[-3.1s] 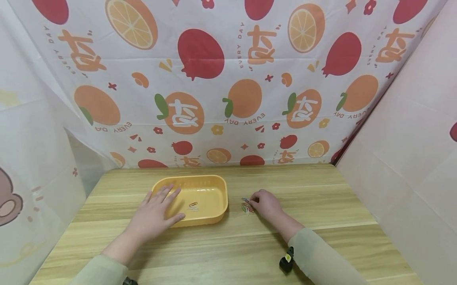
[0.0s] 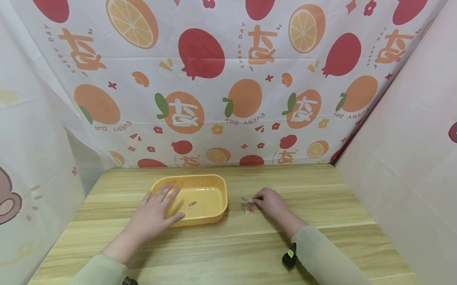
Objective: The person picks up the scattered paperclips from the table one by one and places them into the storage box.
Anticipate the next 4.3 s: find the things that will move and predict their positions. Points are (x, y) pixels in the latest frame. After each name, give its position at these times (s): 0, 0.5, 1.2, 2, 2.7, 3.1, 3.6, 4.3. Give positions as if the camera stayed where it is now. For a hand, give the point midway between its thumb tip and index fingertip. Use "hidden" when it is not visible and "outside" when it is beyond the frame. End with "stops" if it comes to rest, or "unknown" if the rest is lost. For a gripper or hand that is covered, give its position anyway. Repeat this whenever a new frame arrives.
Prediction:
white paperclip: (253, 200) (253, 200) (252, 195) (227, 186) (203, 188) (197, 195) (198, 203) (198, 204)
right hand: (241, 202) (241, 203) (241, 196) (216, 187) (192, 191) (185, 198) (188, 205) (187, 204)

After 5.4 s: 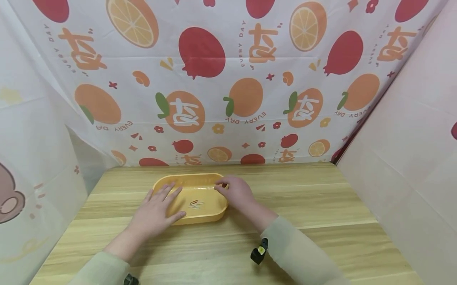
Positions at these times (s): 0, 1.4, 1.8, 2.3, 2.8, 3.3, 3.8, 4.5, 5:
blue paperclip: (245, 198) (245, 198) (245, 198) (245, 197) (246, 197) (247, 197) (247, 194) (239, 186) (221, 182)
right hand: (202, 188) (240, 202) (236, 201) (234, 201) (235, 201) (235, 199) (235, 197) (228, 188) (211, 184)

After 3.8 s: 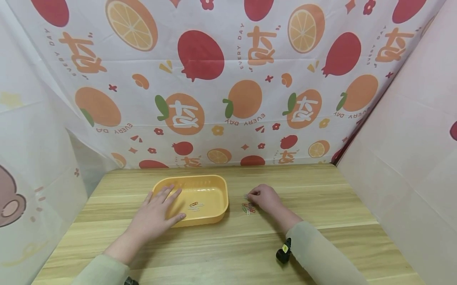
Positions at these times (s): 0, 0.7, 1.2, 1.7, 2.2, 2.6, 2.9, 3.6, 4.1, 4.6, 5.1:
blue paperclip: (247, 196) (239, 187) (221, 183) (201, 187) (195, 189) (194, 193) (197, 198) (200, 201) stops
right hand: (235, 198) (228, 189) (211, 186) (190, 189) (184, 191) (184, 197) (186, 200) (191, 204) (190, 202) (188, 198) (202, 191)

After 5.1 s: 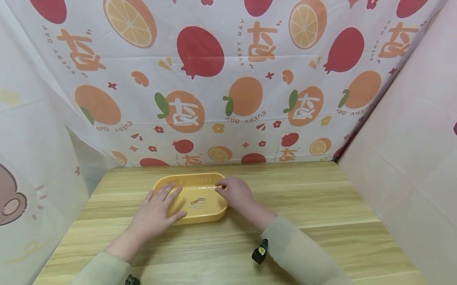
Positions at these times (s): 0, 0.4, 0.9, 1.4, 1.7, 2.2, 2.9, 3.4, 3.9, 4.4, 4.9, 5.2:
orange-red paperclip: hidden hidden (252, 202) (252, 202) (252, 201) (252, 201) (253, 201) (254, 198) (251, 193) (239, 186) (219, 180) (205, 182)
right hand: (203, 189) (225, 193) (243, 201) (244, 204) (243, 204) (242, 204) (243, 203) (244, 200) (241, 196) (229, 188) (208, 182) (194, 183)

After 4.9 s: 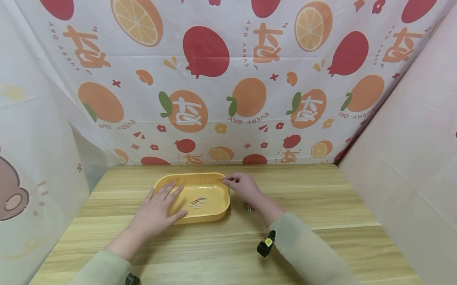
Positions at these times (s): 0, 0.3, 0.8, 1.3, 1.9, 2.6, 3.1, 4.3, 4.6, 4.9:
orange-red paperclip: (221, 180) (207, 182) (196, 187) (192, 195) (193, 199) stops
right hand: (210, 182) (196, 183) (186, 189) (182, 196) (182, 199) (182, 196) (184, 191) (237, 198) (243, 202) (243, 203)

